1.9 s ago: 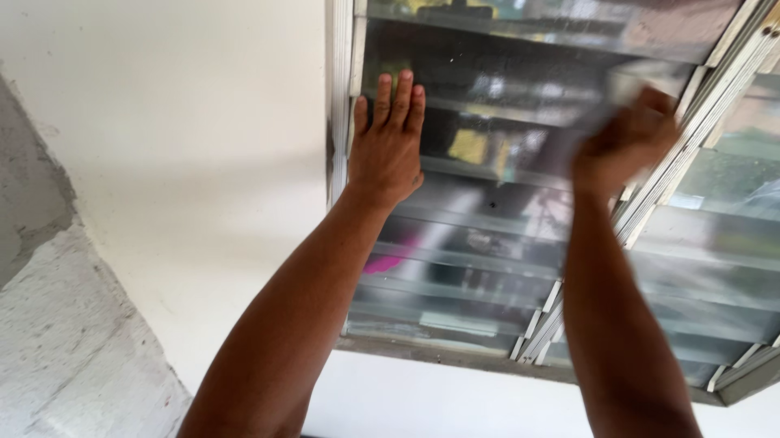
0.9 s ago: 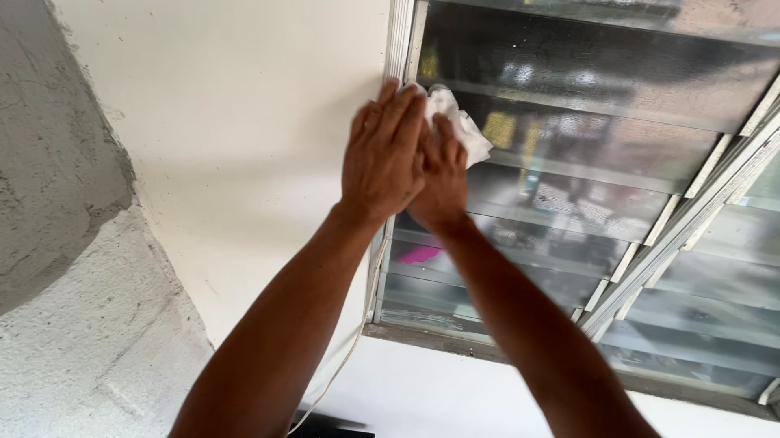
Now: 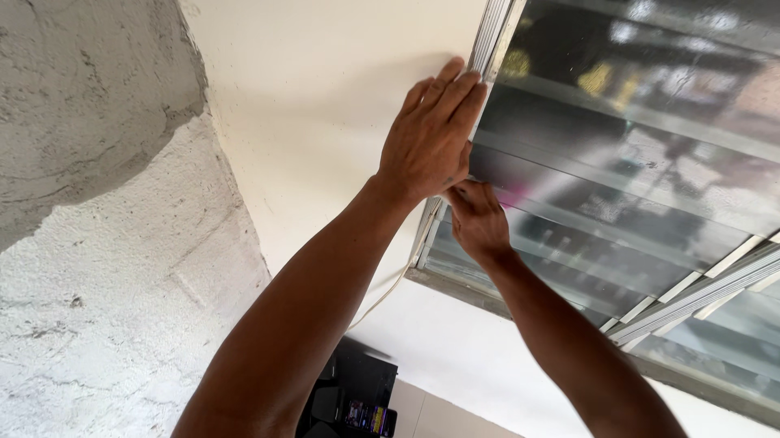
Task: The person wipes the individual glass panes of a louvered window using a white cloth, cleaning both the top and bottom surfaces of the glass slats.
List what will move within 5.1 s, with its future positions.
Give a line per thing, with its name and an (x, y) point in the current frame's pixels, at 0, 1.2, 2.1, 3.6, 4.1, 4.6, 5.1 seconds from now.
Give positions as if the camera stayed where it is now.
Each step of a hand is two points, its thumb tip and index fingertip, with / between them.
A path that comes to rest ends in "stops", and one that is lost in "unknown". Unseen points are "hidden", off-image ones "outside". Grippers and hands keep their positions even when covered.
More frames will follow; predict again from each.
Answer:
white cloth: hidden (565, 314) (579, 332) (755, 263) outside outside outside
left hand: (458, 130)/(477, 84) (461, 260)/(473, 232) (509, 301)/(520, 281) (650, 291)/(679, 270) (709, 267)/(748, 243) outside outside
right hand: (451, 201)/(438, 186) (567, 327)/(567, 309) (604, 331)/(606, 333) (750, 276)/(765, 280) outside outside outside

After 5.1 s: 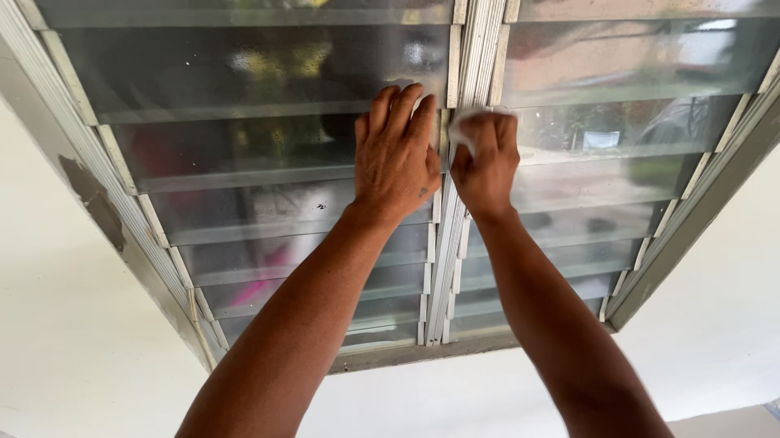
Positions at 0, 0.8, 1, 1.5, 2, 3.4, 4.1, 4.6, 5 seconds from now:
white cloth: (469, 125) (460, 7) (434, 133) (437, 203) (525, 152) outside (676, 1) outside (752, 60)
left hand: (421, 153)/(427, 102) (413, 154)/(414, 114) (400, 154)/(404, 117) (409, 179)/(416, 145) (481, 159)/(492, 116) (527, 67)/(561, 9) (554, 56)/(583, 3) (515, 33)/outside (546, 78)/(573, 35)
right hand: (476, 136)/(466, 114) (460, 64)/(445, 22) (448, 151)/(429, 122) (447, 214)/(432, 193) (534, 158)/(530, 142) (551, 52)/(576, 11) (638, 47)/(648, 15) (550, 33)/(567, 5) (705, 78)/(716, 65)

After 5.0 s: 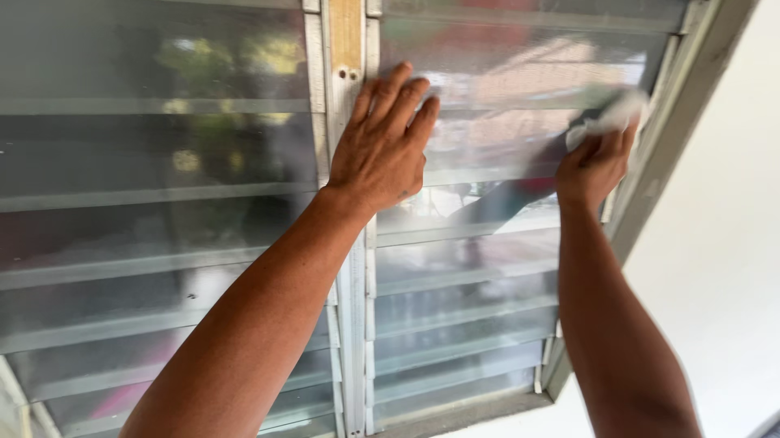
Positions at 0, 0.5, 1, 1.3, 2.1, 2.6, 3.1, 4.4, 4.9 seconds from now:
white cloth: (609, 118) (616, 142) (586, 204) (491, 224) (578, 254) (519, 288) (503, 290) (461, 316) (552, 302)
left hand: (412, 144)/(429, 102) (440, 165)/(456, 135) (433, 204)/(449, 178) (440, 235)/(455, 210) (414, 286)/(429, 265) (417, 306)/(429, 284) (418, 313)/(429, 291) (395, 343)/(402, 322) (403, 359)/(415, 337)
right hand: (571, 136)/(581, 123) (598, 150)/(597, 141) (548, 230)/(565, 209) (476, 262)/(481, 247) (549, 277)/(557, 263) (490, 306)/(490, 287) (498, 307)/(502, 284) (439, 339)/(441, 322) (523, 315)/(522, 313)

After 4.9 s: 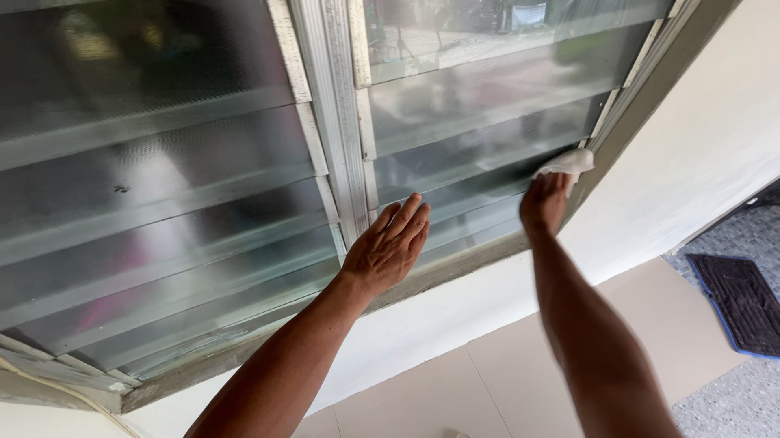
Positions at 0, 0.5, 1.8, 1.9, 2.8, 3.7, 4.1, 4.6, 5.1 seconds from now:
white cloth: (567, 165) (548, 187) (549, 191) (548, 201) (463, 238) (464, 238) (443, 275) (516, 185) (547, 174)
left hand: (412, 242)/(424, 218) (414, 248)/(425, 224) (400, 273)/(416, 246) (400, 272)/(415, 244) (394, 286)/(404, 258) (379, 306)/(383, 283) (432, 282)/(421, 264) (435, 243)/(431, 214) (417, 192)/(441, 157)
right hand: (533, 181)/(531, 179) (517, 205)/(519, 205) (530, 210)/(541, 191) (531, 215)/(540, 197) (451, 243)/(475, 232) (453, 244)/(456, 239) (453, 270)/(434, 260) (506, 192)/(518, 186) (513, 184)/(524, 179)

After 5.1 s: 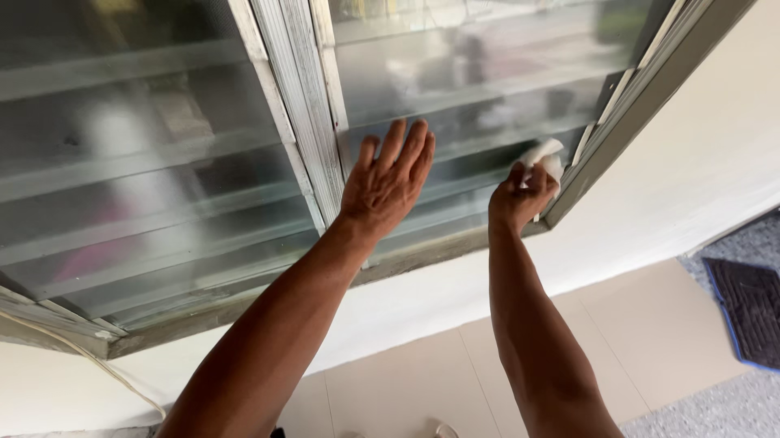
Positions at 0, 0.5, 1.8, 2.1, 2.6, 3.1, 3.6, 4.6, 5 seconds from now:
white cloth: (542, 161) (494, 78) (332, 67) outside (337, 16) (77, 69) (2, 63) (229, 79) (65, 65)
set of linked glass louver slats: (122, 136) (122, 136) (103, 133) (104, 133) (100, 125) (122, 132) (156, 125) (118, 130) (112, 138)
left hand: (398, 170)/(423, 134) (380, 157)/(383, 122) (233, 143)/(224, 90) (227, 143)/(218, 83) (205, 169)/(199, 120) (75, 183)/(11, 131) (9, 189)/outside (13, 201)/outside outside
right hand: (505, 169)/(517, 165) (468, 112)/(479, 80) (334, 91)/(307, 43) (350, 53)/outside (329, 75)/(297, 32) (130, 167)/(100, 133) (40, 176)/(26, 128) (178, 121)/(203, 70) (102, 164)/(76, 121)

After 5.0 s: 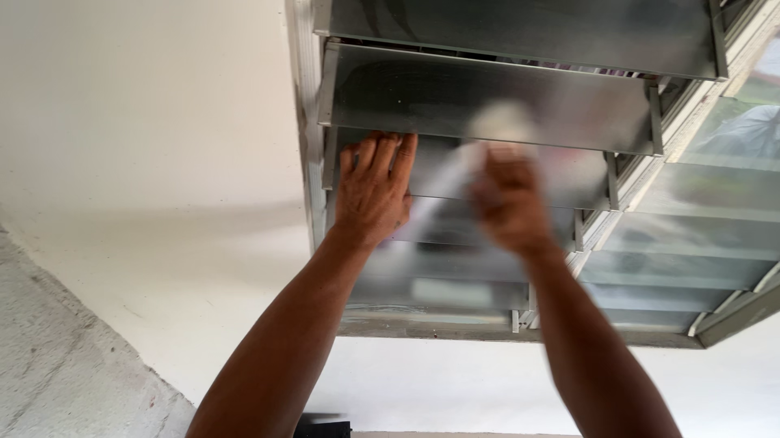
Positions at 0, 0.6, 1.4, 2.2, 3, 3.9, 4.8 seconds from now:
white cloth: (502, 129) (617, 137) (427, 58) (497, 94) (764, 19) (704, 32) (595, 157)
set of linked glass louver slats: (463, 170) (466, 175) (480, 176) (460, 172) (493, 167) (490, 184) (476, 172)
left hand: (400, 192)/(409, 132) (414, 153)/(432, 127) (392, 90)/(362, 54) (406, 140)/(412, 103) (417, 116)/(413, 94) (392, 60)/(403, 35) (413, 114)/(407, 36)
right hand: (476, 186)/(480, 158) (630, 164)/(624, 131) (395, 138)/(395, 103) (477, 151)/(484, 107) (732, 87)/(743, 31) (660, 90)/(675, 57) (543, 188)/(543, 168)

